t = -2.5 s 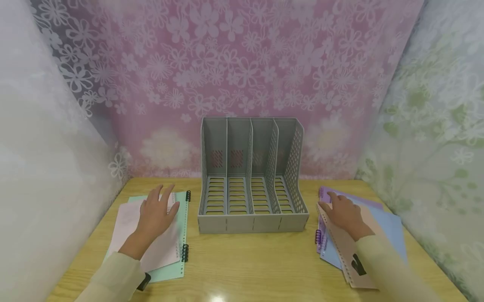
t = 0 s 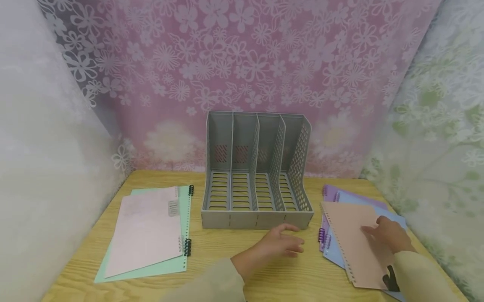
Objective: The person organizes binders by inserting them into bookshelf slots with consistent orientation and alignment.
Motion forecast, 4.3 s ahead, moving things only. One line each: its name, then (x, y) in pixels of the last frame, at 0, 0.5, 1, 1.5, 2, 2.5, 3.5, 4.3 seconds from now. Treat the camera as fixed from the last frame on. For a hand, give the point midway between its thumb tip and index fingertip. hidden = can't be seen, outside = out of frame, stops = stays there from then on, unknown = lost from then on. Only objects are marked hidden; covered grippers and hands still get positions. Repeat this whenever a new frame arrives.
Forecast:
left hand: (305, 234) (317, 235) (327, 236) (328, 235) (329, 233) (334, 235) (340, 238) (340, 239)
right hand: (373, 226) (379, 228) (380, 227) (381, 230) (380, 231) (382, 231) (381, 234) (385, 231)

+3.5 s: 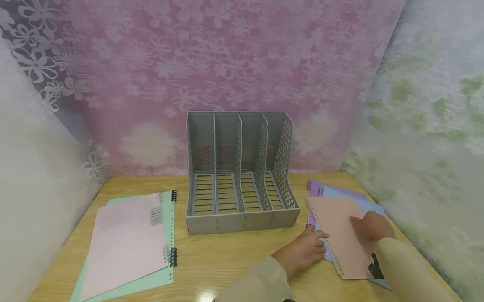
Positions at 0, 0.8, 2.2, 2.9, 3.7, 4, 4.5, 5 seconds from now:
peach spiral notebook: (342, 236) (342, 236) (344, 237) (341, 234) (337, 229) (337, 229) (328, 230) (309, 229)
left hand: (326, 231) (327, 233) (332, 240) (329, 238) (318, 232) (317, 230) (304, 231) (284, 231)
right hand: (363, 224) (367, 221) (367, 219) (367, 216) (362, 213) (359, 215) (353, 215) (339, 212)

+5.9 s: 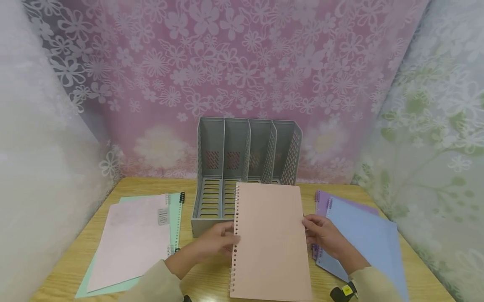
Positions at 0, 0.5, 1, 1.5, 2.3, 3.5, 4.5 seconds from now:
peach spiral notebook: (271, 239) (252, 239) (248, 236) (244, 237) (241, 241) (237, 237) (232, 234)
left hand: (248, 232) (229, 230) (225, 227) (222, 229) (220, 231) (217, 229) (213, 224)
right hand: (306, 222) (290, 220) (286, 216) (282, 217) (280, 222) (294, 204) (296, 203)

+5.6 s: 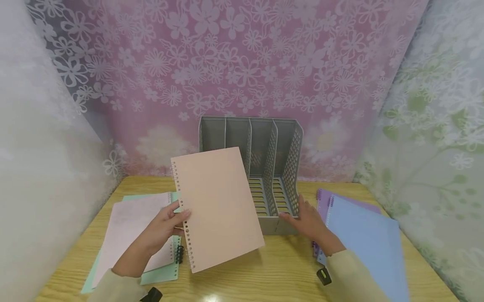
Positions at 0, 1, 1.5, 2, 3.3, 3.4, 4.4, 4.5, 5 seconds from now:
peach spiral notebook: (217, 208) (171, 156) (156, 147) (167, 145) (186, 147) (187, 147) (196, 149) stops
left hand: (198, 206) (173, 177) (167, 174) (176, 172) (192, 170) (192, 170) (199, 170) stops

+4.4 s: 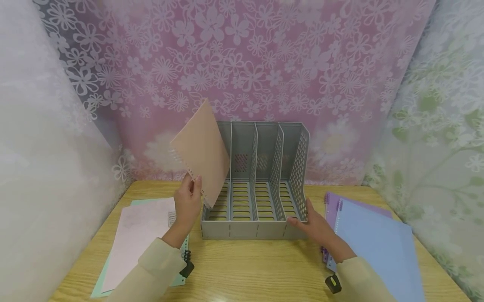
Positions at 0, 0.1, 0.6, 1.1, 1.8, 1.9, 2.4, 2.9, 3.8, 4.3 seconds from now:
peach spiral notebook: (202, 154) (202, 153) (201, 156) (208, 161) (217, 166) (218, 166) (223, 168) (225, 170) stops
left hand: (205, 174) (205, 174) (204, 177) (210, 184) (219, 186) (220, 184) (224, 182) (229, 182) (227, 186) (230, 186)

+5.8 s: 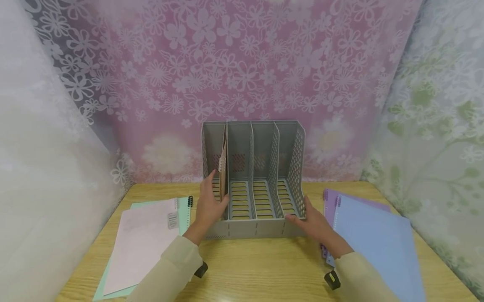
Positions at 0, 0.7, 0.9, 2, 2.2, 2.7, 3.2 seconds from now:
left hand: (226, 182) (227, 181) (231, 182) (270, 205) (278, 206) (308, 225) (316, 235)
right hand: (302, 204) (303, 205) (307, 204) (344, 204) (354, 206) (368, 215) unknown

